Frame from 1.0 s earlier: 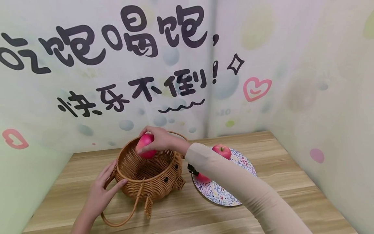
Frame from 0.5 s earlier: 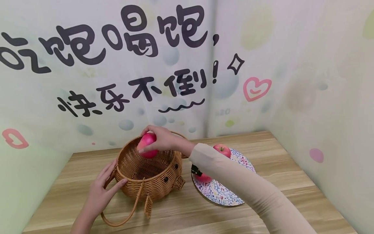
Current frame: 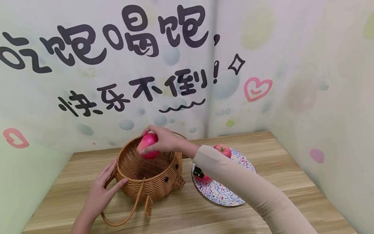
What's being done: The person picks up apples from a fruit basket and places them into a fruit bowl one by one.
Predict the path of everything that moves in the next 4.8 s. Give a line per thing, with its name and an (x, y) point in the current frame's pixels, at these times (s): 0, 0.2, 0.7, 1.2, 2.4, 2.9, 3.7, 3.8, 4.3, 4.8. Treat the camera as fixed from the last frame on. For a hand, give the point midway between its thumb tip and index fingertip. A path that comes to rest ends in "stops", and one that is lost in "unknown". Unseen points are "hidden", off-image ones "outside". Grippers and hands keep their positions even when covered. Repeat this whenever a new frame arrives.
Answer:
red apple: (149, 146) (150, 146) (152, 147) (155, 147) (161, 148) (165, 149) (171, 150) (172, 151) (176, 152) (180, 152)
right hand: (142, 144) (143, 144) (145, 145) (148, 145) (155, 145) (158, 146) (165, 147) (166, 147) (170, 148) (175, 148)

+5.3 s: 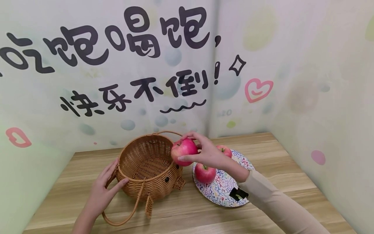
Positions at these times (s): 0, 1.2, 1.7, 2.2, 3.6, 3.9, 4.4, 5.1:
red apple: (184, 152) (193, 154) (197, 155) (200, 155) (210, 158) (212, 158) (216, 160) (221, 162)
right hand: (180, 149) (189, 150) (192, 151) (196, 151) (206, 155) (209, 156) (213, 156) (217, 158)

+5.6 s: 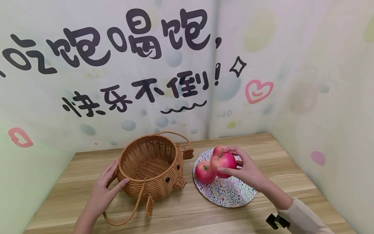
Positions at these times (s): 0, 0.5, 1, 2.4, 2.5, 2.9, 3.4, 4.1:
red apple: (224, 165) (226, 166) (229, 168) (232, 173) (233, 173) stops
right hand: (220, 160) (223, 162) (226, 164) (229, 168) (229, 169) (231, 170) stops

